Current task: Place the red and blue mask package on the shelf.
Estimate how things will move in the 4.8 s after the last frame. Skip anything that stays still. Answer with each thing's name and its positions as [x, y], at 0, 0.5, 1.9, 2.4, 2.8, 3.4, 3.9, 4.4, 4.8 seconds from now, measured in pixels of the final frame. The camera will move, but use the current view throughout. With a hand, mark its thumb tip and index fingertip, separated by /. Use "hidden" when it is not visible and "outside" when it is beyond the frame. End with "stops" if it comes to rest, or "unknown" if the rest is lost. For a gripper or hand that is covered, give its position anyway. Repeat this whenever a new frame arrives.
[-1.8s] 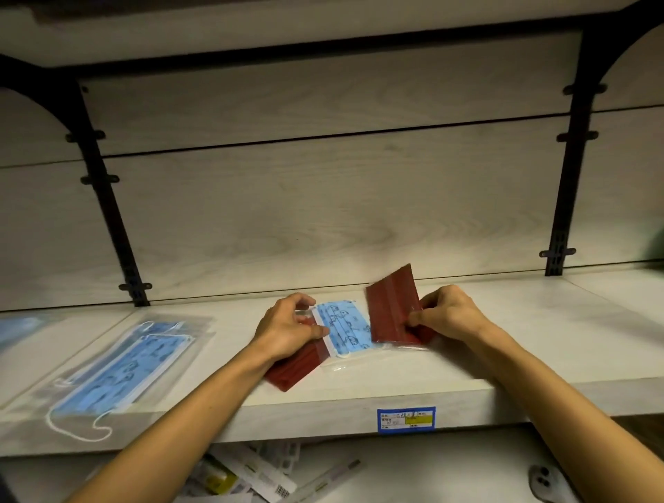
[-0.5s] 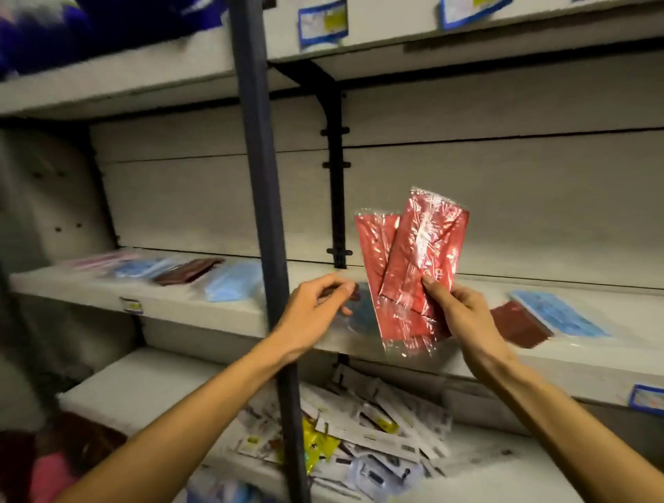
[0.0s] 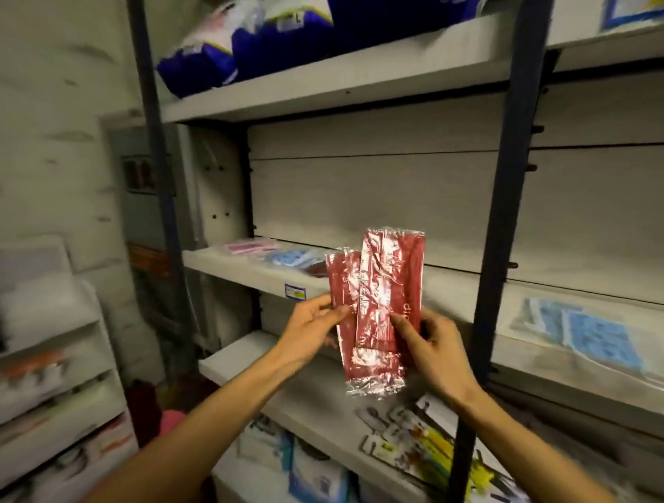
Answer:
pair of red mask packets: [378, 309] [328, 252] [345, 265] stops
single red mask packet: outside outside outside outside outside outside [602, 266] [367, 280] [321, 265]
patterned blue mask packet: outside outside outside outside outside outside [607, 321] [575, 326] [575, 326]
left hand: [346, 311]/[353, 308] [299, 249]/[304, 251] [426, 336]/[439, 325] outside outside outside [553, 306]/[552, 299] [340, 306]/[332, 295] [307, 273]/[301, 256]
right hand: [395, 315]/[386, 314] [354, 257]/[350, 250] [497, 344]/[497, 315] outside outside outside [658, 329]/[654, 332] [422, 350]/[430, 340] [346, 303]/[352, 285]

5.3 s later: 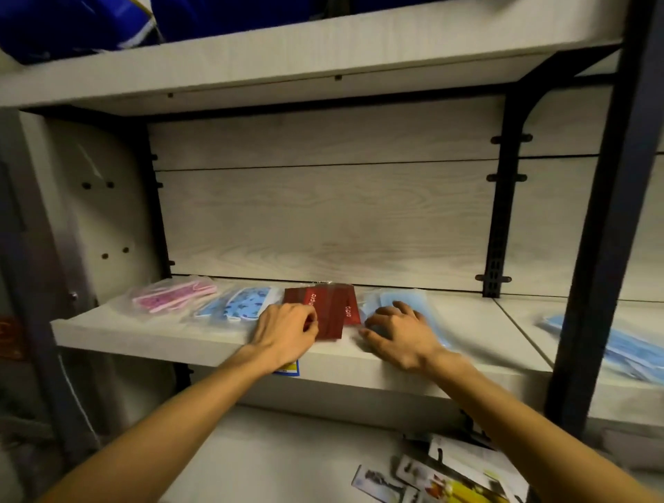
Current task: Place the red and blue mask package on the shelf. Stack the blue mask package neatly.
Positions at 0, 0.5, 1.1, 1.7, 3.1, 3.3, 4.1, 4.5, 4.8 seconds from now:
patterned blue mask packet: [628, 348] [628, 348] [628, 348] [641, 331] outside outside outside outside [643, 242]
patterned blue mask packet: [660, 356] [660, 356] [660, 356] [660, 356] [660, 356] outside outside outside [650, 262]
left hand: [315, 319]/[316, 316] [403, 368]/[391, 332] outside [620, 314]/[609, 321] outside/[658, 273] outside/[655, 269] outside outside [657, 246]/[659, 250]
right hand: [361, 329]/[365, 326] [469, 407]/[457, 377] outside outside outside outside outside outside outside

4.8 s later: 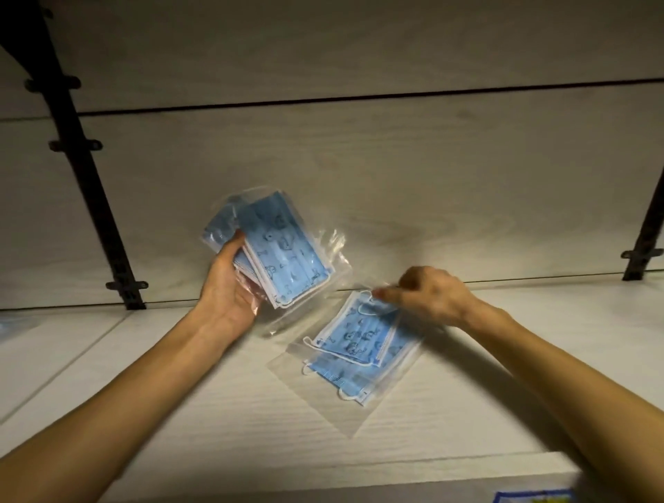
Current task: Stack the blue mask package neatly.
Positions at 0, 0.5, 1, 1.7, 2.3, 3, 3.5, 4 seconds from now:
patterned blue mask packet: [228, 230] [238, 245] [248, 244] hidden hidden hidden hidden hidden
patterned blue mask packet: [282, 249] [281, 262] [291, 268] [300, 278] [317, 276] hidden hidden hidden
patterned blue mask packet: [358, 330] [361, 333] [391, 280] [382, 208] [404, 305] [315, 288] [290, 271] [266, 257]
bunch of patterned blue mask packets: [355, 371] [355, 371] [355, 371] [355, 371] [355, 371] [355, 371] [391, 348] [420, 261]
left hand: [252, 233]/[271, 235] [247, 244]/[269, 251] [258, 248]/[273, 258] [253, 257]/[283, 264] [272, 245]/[308, 263] [294, 270]/[289, 283] [264, 243]/[273, 259] [230, 235]/[243, 256]
right hand: [371, 291]/[401, 301] [408, 297]/[402, 297] [432, 245]/[420, 229] [409, 249]/[407, 241] [417, 245]/[403, 249] [386, 319]/[416, 320] [408, 323]/[405, 316] [455, 233]/[449, 235]

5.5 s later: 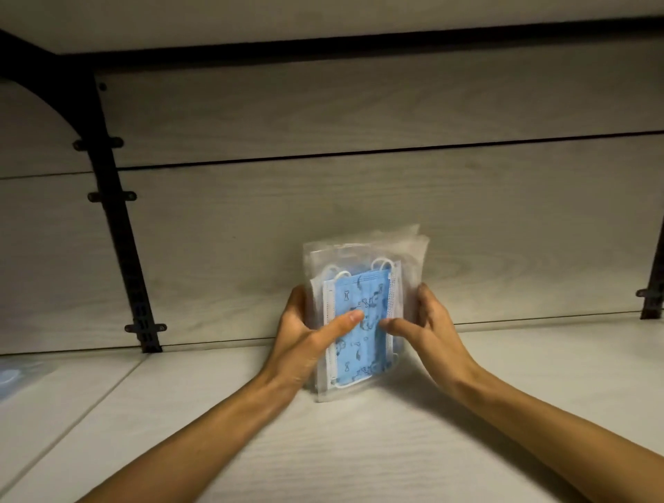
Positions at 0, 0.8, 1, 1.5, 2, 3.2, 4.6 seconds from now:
bunch of patterned blue mask packets: [362, 324] [337, 297] [396, 289] [604, 315] [638, 366] outside outside
left hand: [360, 320]/[337, 288] [334, 285]/[343, 280] [384, 275]/[399, 275] [485, 313]/[470, 300] [511, 340]/[483, 312] [567, 304]/[562, 297] outside
right hand: [383, 321]/[389, 289] [391, 326]/[384, 326] [421, 316]/[408, 314] [597, 307]/[586, 302] [596, 343]/[602, 331] [644, 332]/[607, 262] outside

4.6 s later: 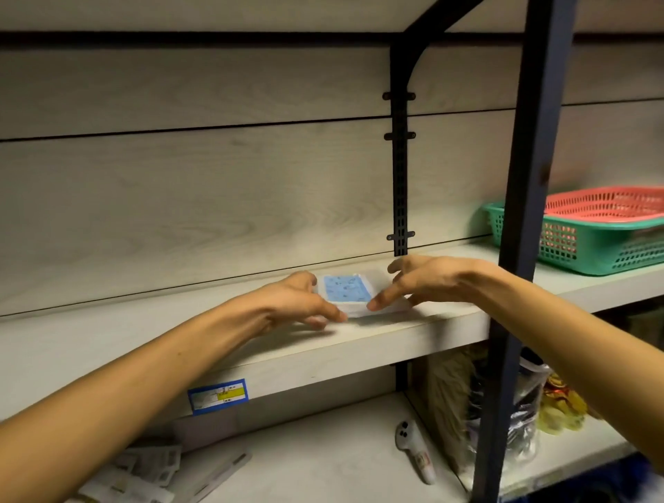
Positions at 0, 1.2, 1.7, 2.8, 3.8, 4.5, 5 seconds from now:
bunch of patterned blue mask packets: [347, 289] [364, 293] [386, 286] stops
left hand: [340, 317]/[325, 295] [360, 314]/[351, 302] [262, 314]/[251, 297] outside outside outside outside
right hand: [373, 308]/[387, 277] [366, 303]/[361, 290] [287, 304]/[289, 272] outside outside outside outside

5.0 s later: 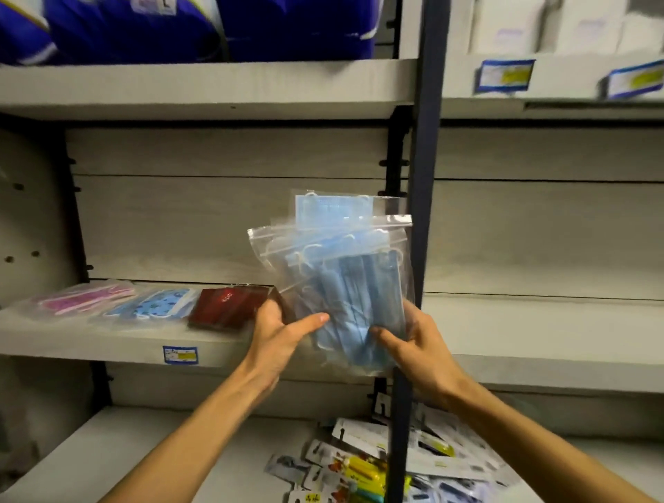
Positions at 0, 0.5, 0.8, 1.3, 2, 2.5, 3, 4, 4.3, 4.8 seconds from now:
bunch of plain blue mask packets: [342, 285] [567, 334] [613, 320] [574, 261] [540, 270] [548, 288] [551, 298] [550, 291] [549, 294] [545, 295]
left hand: [328, 319]/[315, 296] [534, 356]/[521, 321] [577, 332]/[576, 306] [546, 270]/[551, 260] [520, 287]/[519, 279] [523, 290]/[512, 283] [517, 295]/[511, 284] [530, 278]/[508, 270] [526, 282]/[507, 275] [519, 281]/[503, 275]
right hand: [373, 329]/[372, 300] [586, 388]/[575, 348] [629, 361]/[640, 328] [595, 276]/[601, 257] [553, 264]/[547, 257] [563, 268]/[556, 264] [559, 285]/[552, 282] [567, 277]/[565, 273] [557, 281]/[551, 279] [564, 279]/[560, 281]

